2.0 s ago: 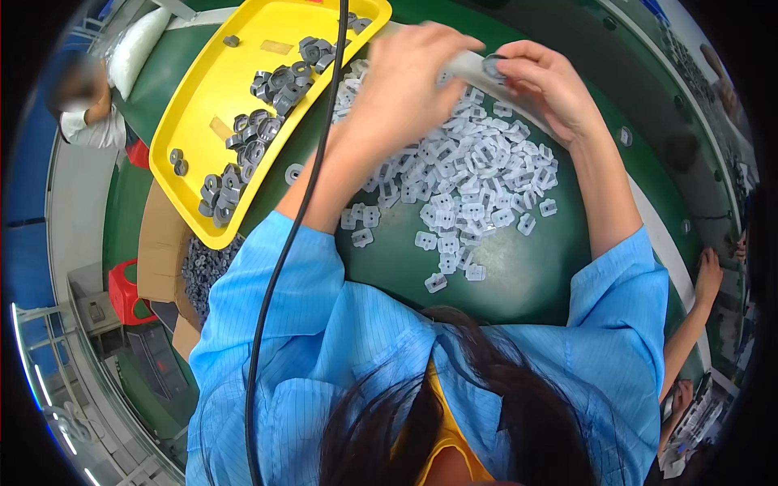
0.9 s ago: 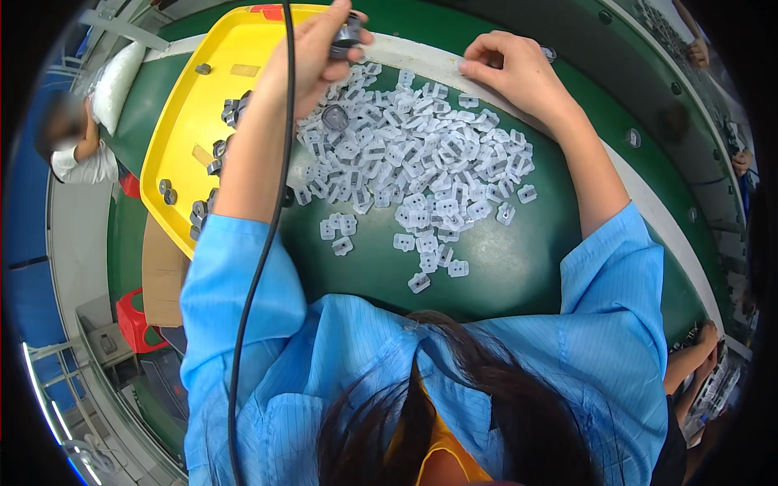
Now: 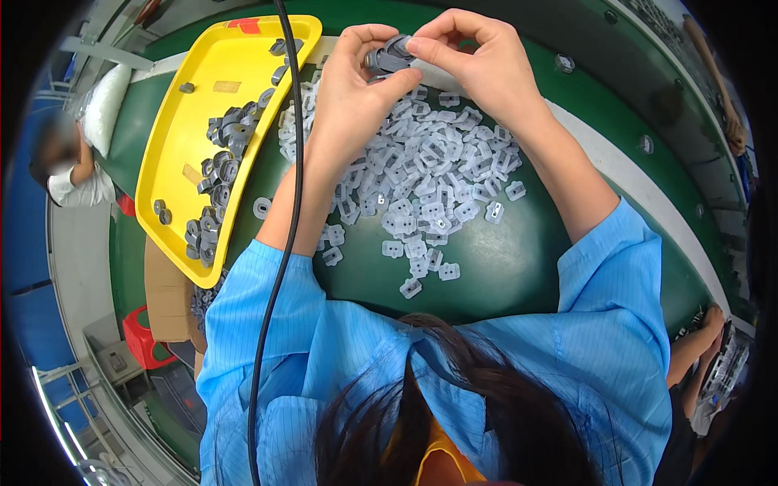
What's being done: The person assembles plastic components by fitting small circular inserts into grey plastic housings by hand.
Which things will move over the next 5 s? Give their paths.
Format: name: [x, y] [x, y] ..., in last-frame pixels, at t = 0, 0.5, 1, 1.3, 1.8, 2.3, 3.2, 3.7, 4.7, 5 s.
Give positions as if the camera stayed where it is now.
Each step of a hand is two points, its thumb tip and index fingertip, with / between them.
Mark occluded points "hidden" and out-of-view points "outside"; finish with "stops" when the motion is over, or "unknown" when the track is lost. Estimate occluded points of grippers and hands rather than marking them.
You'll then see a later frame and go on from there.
grey plastic housing: [400, 49] [392, 44] [409, 44] [426, 50] [429, 77] [475, 29] [669, 155] stops
grey plastic housing: [383, 61] [377, 60] [380, 62] [391, 65] [397, 78] [363, 58] [404, 69] [410, 68] [483, 44] [602, 107]
left hand: [421, 74]/[393, 36] [420, 64]/[392, 28] [412, 67]/[396, 36] [420, 73]/[407, 39] [427, 94]/[431, 61] [405, 58]/[391, 54] [423, 82]/[408, 45] [428, 83]/[414, 47] [396, 51]/[401, 38] [411, 83]/[406, 50]
right hand: [411, 50]/[415, 47] [413, 49]/[421, 44] [417, 45]/[421, 47] [421, 41]/[423, 29] [434, 74]/[439, 70] [474, 27]/[476, 28] [421, 61]/[425, 59] [427, 58]/[433, 47] [482, 42]/[487, 38] [491, 111]/[479, 91]

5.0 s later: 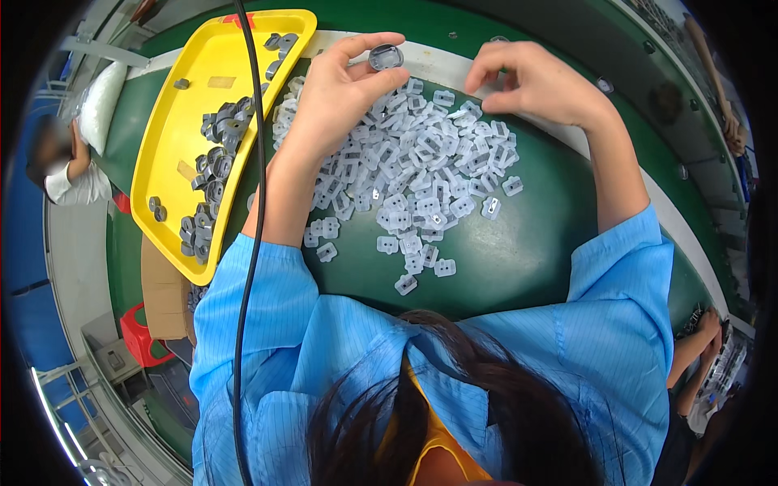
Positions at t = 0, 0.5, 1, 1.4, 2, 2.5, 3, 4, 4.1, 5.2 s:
grey plastic housing: [385, 57] [397, 57] [406, 67] [421, 79] [535, 30] [647, 151] stops
grey plastic housing: hidden hidden hidden hidden hidden hidden [305, 27] [405, 45] [402, 44] [409, 48]
small translucent insert: hidden hidden hidden hidden hidden hidden [437, 82] [429, 40] [422, 38] [418, 46]
left hand: [408, 76]/[403, 44] [429, 71]/[394, 49] [426, 73]/[407, 48] [429, 94]/[426, 62] [296, 24]/[270, 34] [329, 14]/[312, 22] [319, 33]/[305, 24] [418, 63]/[401, 32] [418, 65]/[402, 33] [420, 64]/[408, 31]
right hand: [488, 105]/[476, 85] [414, 51]/[418, 49] [415, 61]/[415, 58] [436, 79]/[431, 69] [516, 28]/[520, 14] [435, 69]/[418, 56] [463, 73]/[446, 55] [444, 42]/[440, 40] [436, 41]/[433, 38] [425, 52]/[432, 49]

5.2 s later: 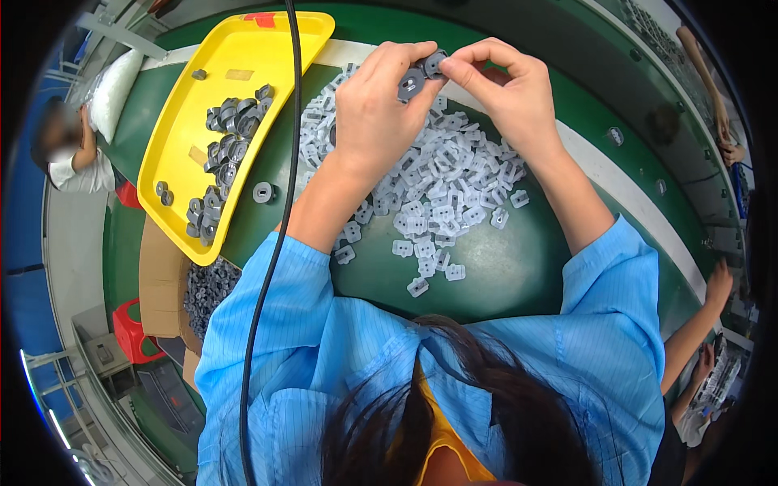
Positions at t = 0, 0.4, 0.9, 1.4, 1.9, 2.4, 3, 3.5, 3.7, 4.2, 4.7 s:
grey plastic housing: [435, 64] [449, 80] [446, 83] [450, 88] [435, 85] [448, 79] [500, 54] [621, 132] stops
grey plastic housing: [411, 84] [425, 91] [417, 88] [420, 94] [405, 91] [405, 78] [404, 64] [402, 61] [428, 61] [424, 64] [444, 81]
small translucent insert: hidden hidden hidden hidden hidden hidden hidden [455, 95] [449, 56] [429, 62] hidden
left hand: [439, 79]/[430, 48] [450, 90]/[452, 62] [450, 101]/[450, 68] [449, 106]/[450, 72] [434, 101]/[435, 73] [445, 96]/[451, 63] [414, 80]/[403, 53] [419, 76]/[394, 50] [434, 79]/[408, 54] [440, 78]/[414, 56] [451, 92]/[439, 66]
right hand: [445, 69]/[450, 67] [452, 65]/[447, 68] [451, 84]/[449, 81] [461, 91]/[453, 79] [459, 78]/[443, 58] [453, 77]/[442, 58] [499, 48]/[506, 34] [467, 97]/[449, 81] [454, 55]/[447, 49] [438, 65]/[443, 60] [450, 70]/[443, 69]

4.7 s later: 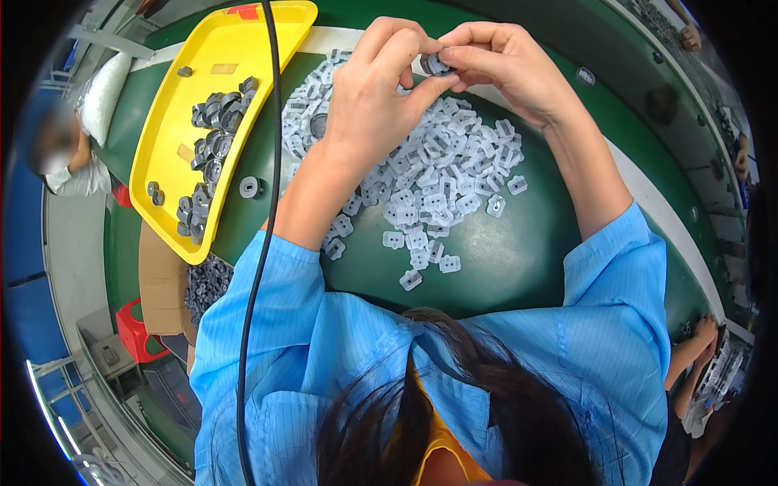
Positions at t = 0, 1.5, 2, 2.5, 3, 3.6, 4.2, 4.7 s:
grey plastic housing: [436, 63] [671, 177] stops
grey plastic housing: hidden [370, 36] [396, 46] [386, 46] [412, 47] [441, 70] [439, 55] [484, 56]
grey plastic housing: hidden [348, 51] [369, 61] [367, 61] [391, 66] [416, 83] [400, 66] [351, 52]
small translucent insert: hidden hidden hidden hidden [430, 49] [442, 67] hidden hidden
left hand: [446, 75]/[431, 47] [382, 48]/[376, 32] [410, 60]/[391, 32] [399, 60]/[376, 30] [420, 65]/[400, 34] [443, 83]/[435, 50] [411, 77]/[412, 44] [383, 60]/[372, 35]
right hand: [444, 52]/[436, 52] [424, 83]/[416, 64] [461, 84]/[476, 83] [442, 80]/[448, 68] [435, 58]/[441, 57] [443, 56]/[440, 60] [450, 55]/[449, 47] [432, 50]/[440, 47]

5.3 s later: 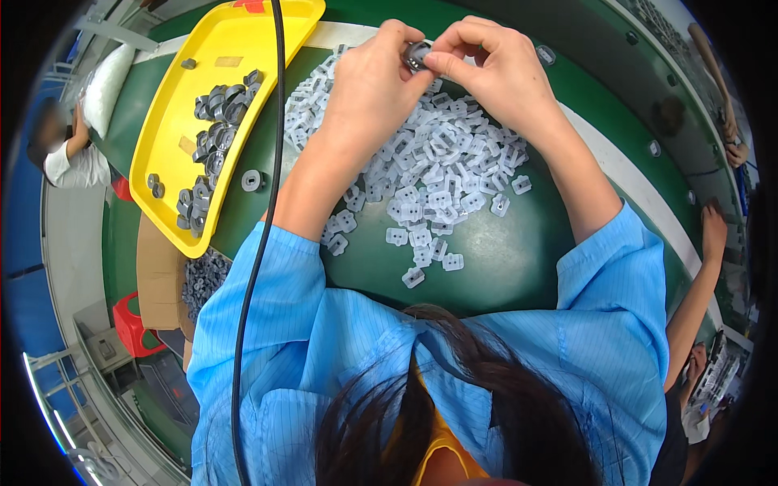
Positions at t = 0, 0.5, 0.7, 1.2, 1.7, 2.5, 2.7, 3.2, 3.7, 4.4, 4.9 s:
grey plastic housing: [418, 56] [429, 67] [434, 78] [507, 38] [563, 66] [682, 175] stops
grey plastic housing: hidden hidden hidden hidden [253, 79] [391, 61] [386, 69] [425, 55] [422, 46] [455, 60] [467, 38]
grey plastic housing: hidden hidden hidden hidden hidden hidden hidden [405, 55] [392, 58] [410, 78] [386, 45]
small translucent insert: hidden hidden hidden hidden hidden [465, 76] [464, 76] [434, 56] [423, 51] hidden hidden
left hand: [433, 70]/[416, 39] [446, 82]/[444, 53] [443, 100]/[450, 66] [351, 62]/[339, 28] [286, 75]/[269, 58] [412, 76]/[402, 49] [406, 84]/[402, 54] [434, 76]/[425, 38] [429, 67]/[425, 27] [449, 77]/[457, 35] [399, 62]/[399, 26]
right hand: [429, 60]/[442, 58] [440, 62]/[435, 60] [453, 84]/[448, 81] [508, 39]/[509, 26] [490, 23]/[491, 5] [466, 73]/[477, 71] [472, 74]/[470, 62] [441, 57]/[442, 56] [435, 49]/[433, 45] [447, 51]/[439, 45] [472, 45]/[473, 42]

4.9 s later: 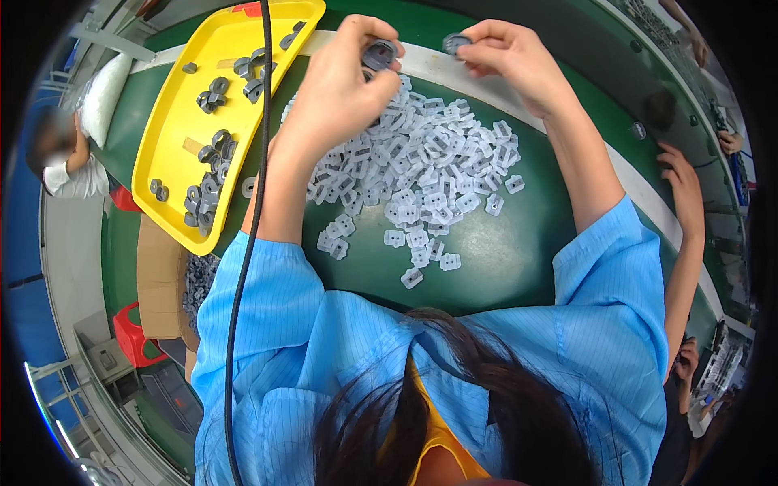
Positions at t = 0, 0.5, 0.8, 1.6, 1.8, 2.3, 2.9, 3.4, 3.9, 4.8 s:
grey plastic housing: [456, 45] [523, 47] stops
grey plastic housing: [378, 55] [372, 55] [357, 55] [419, 65] [426, 72] [472, 46] [504, 52] stops
grey plastic housing: hidden hidden hidden hidden hidden [370, 95] [369, 71] [400, 51] [405, 54] [428, 78]
grey plastic housing: hidden hidden hidden [389, 79] [390, 84] [349, 92] [342, 80] [377, 68] [393, 70] [408, 85]
small translucent insert: hidden hidden hidden hidden hidden hidden [395, 75] [419, 43] [407, 51] hidden
left hand: [391, 70]/[391, 35] [372, 43]/[374, 38] [391, 47]/[383, 41] [427, 80]/[424, 50] [426, 90]/[430, 56] [370, 97]/[391, 63] [371, 93]/[359, 68] [408, 67]/[390, 40] [408, 69]/[389, 47] [420, 88]/[416, 61]
right hand: [462, 51]/[463, 48] [428, 61]/[428, 52] [428, 77]/[434, 73] [424, 63]/[422, 55] [431, 73]/[432, 69] [475, 48]/[481, 43] [400, 68]/[404, 57] [424, 47]/[429, 52] [413, 49]/[422, 46] [433, 73]/[432, 73]

